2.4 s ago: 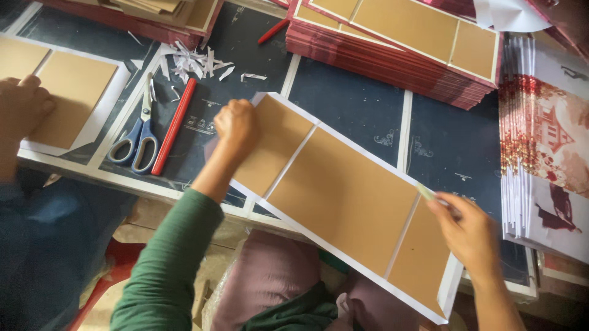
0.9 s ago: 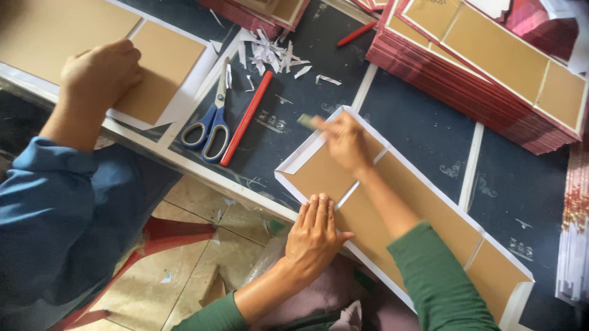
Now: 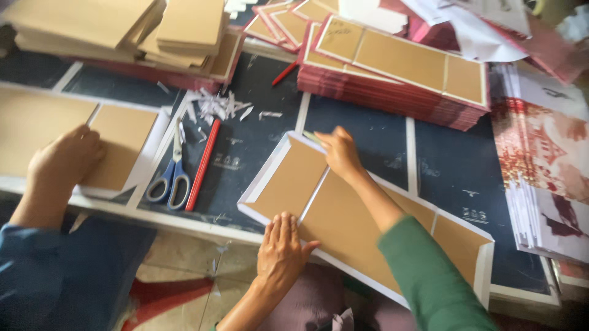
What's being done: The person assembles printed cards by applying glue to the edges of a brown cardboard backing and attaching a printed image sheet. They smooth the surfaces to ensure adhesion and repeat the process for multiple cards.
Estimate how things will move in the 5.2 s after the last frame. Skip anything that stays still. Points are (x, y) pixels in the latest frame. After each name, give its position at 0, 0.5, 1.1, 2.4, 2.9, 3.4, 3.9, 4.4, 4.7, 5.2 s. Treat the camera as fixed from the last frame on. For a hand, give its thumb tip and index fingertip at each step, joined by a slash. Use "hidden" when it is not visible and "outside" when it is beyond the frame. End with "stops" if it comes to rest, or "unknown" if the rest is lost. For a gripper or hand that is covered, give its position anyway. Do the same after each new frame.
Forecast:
brown cardboard card with white paper edges: (368, 225) (356, 229) (346, 228) (350, 218) (338, 220) (349, 222) (339, 220) (342, 220) (351, 223) (347, 219)
small pale green folding tool: (315, 139) (520, 284) (476, 223) (501, 199) (466, 206) (469, 193) (443, 196) (452, 197) (466, 196) (459, 198)
left hand: (319, 243)/(292, 217) (307, 182)/(288, 156) (415, 259)/(424, 227) (446, 208)/(450, 187) (440, 216)/(443, 201) (456, 229)/(451, 203) (438, 225)/(436, 197) (414, 208)/(409, 198) (404, 217)/(401, 190) (391, 207)/(384, 183)
right hand: (324, 144)/(315, 132) (500, 281)/(509, 273) (479, 236)/(478, 221) (463, 207)/(475, 195) (451, 217)/(464, 205) (474, 205)/(475, 191) (447, 213)/(444, 198) (456, 216)/(457, 198) (466, 211)/(470, 198) (457, 212)/(465, 201)

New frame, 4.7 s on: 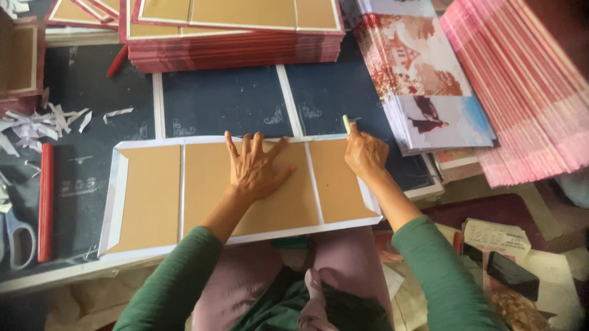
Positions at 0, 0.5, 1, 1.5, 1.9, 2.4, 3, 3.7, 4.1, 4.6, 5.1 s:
small pale green folding tool: (348, 125) (342, 129) (297, 127) (279, 135) (252, 139) (273, 131) (236, 131) (170, 153) (166, 151) (112, 151) (246, 133)
left hand: (291, 168)/(283, 141) (280, 162)/(268, 140) (257, 170)/(244, 143) (243, 177)/(233, 146) (235, 173)/(218, 145) (223, 175)/(212, 148) (195, 184)/(179, 151) (171, 185)/(145, 156) (162, 191)/(138, 162) (126, 181)/(127, 183) (110, 183)/(109, 199)
right hand: (351, 139)/(353, 125) (342, 143)/(348, 130) (299, 145)/(302, 129) (283, 149)/(285, 135) (259, 160)/(258, 141) (277, 146)/(278, 131) (244, 149)/(242, 131) (184, 171)/(176, 152) (178, 167)/(169, 148) (121, 167)/(115, 145) (255, 150)/(252, 132)

